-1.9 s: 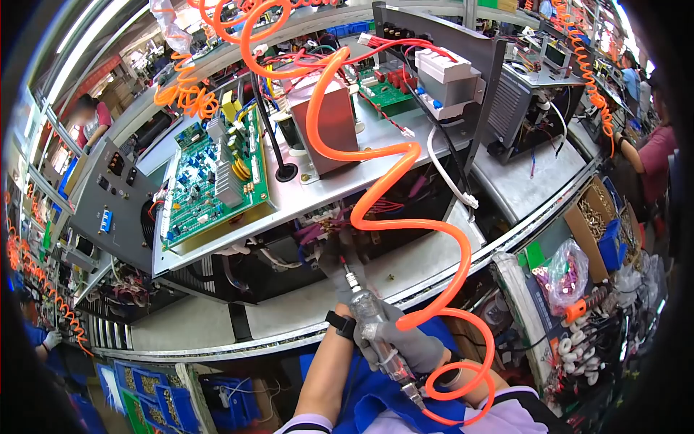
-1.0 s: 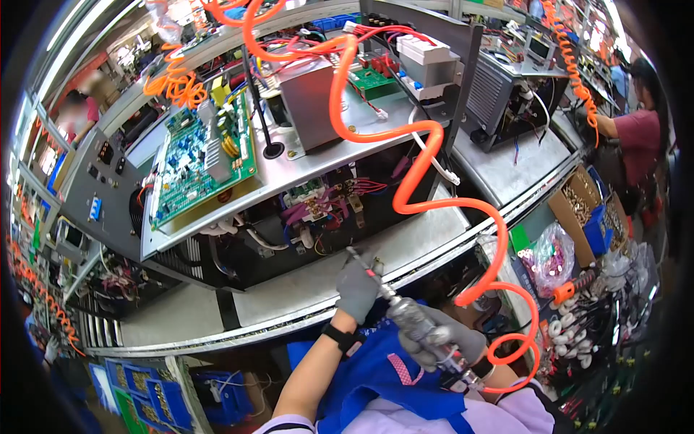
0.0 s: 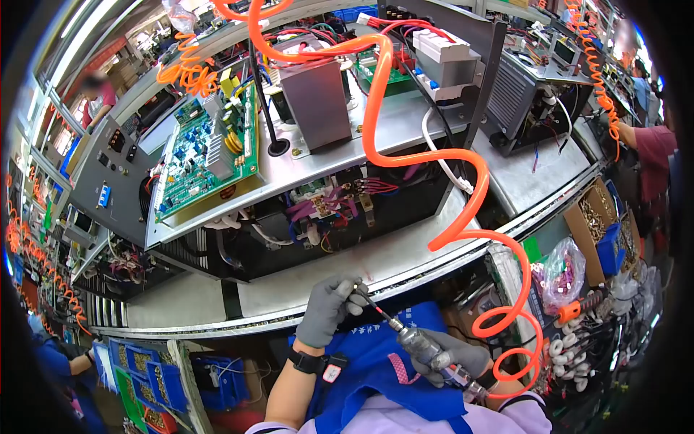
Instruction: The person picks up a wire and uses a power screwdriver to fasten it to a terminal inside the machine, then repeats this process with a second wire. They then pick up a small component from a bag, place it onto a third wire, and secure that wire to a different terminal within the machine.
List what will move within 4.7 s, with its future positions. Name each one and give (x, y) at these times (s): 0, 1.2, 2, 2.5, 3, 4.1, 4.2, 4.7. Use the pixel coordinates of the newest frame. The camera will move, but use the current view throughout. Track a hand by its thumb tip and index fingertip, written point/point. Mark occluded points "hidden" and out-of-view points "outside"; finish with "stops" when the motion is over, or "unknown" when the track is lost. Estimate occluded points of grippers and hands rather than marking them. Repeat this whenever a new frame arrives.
pneumatic screwdriver with orange coiled hose: (427, 352) (420, 348) (454, 331) (457, 345) (442, 350) (405, 324) (402, 323) (388, 319)
left hand: (348, 278)/(360, 281) (345, 275)/(350, 285) (355, 255)/(353, 246) (356, 252)/(355, 248) (344, 237)/(334, 229) (333, 250)/(330, 243) (333, 251)/(332, 242) (340, 248)/(339, 241)
right hand: (439, 365)/(408, 347) (415, 376)/(398, 333) (451, 367)/(426, 327) (453, 378)/(429, 336) (444, 383)/(416, 343) (399, 337)/(387, 326) (396, 337)/(383, 323) (377, 336)/(369, 313)

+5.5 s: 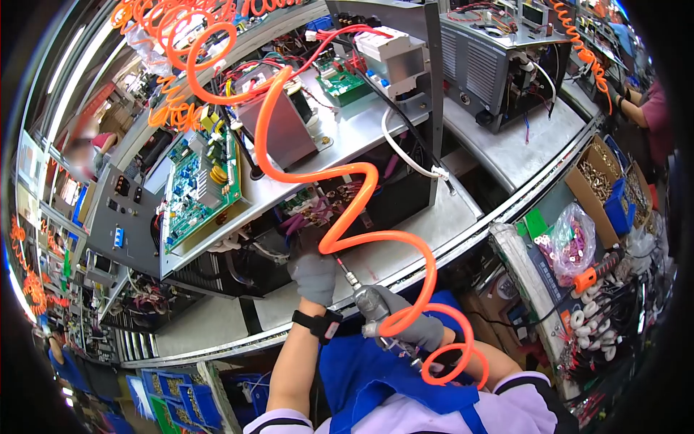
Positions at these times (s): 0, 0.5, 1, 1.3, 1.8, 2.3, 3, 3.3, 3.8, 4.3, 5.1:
pneumatic screwdriver with orange coiled hose: (377, 312) (362, 311) (358, 314) (353, 317) (345, 313) (327, 323) (326, 320) (334, 323) (484, 330) (497, 242) (441, 221)
left hand: (325, 247)/(319, 238) (314, 239)/(302, 234) (302, 244)/(293, 242) (305, 249)/(294, 244) (302, 257)/(283, 249) (294, 249)/(286, 245) (294, 247)/(287, 243) (294, 251)/(285, 246) (293, 326)/(277, 321) (283, 319)/(267, 315) (283, 259)/(276, 257)
right hand: (371, 332)/(361, 311) (349, 327)/(347, 306) (367, 302)/(338, 303) (338, 331)/(337, 295) (353, 297)/(325, 304) (326, 317)/(318, 318) (316, 322)/(315, 307) (323, 327)/(324, 311) (497, 310)/(467, 321) (497, 230)/(496, 235) (432, 207)/(427, 193)

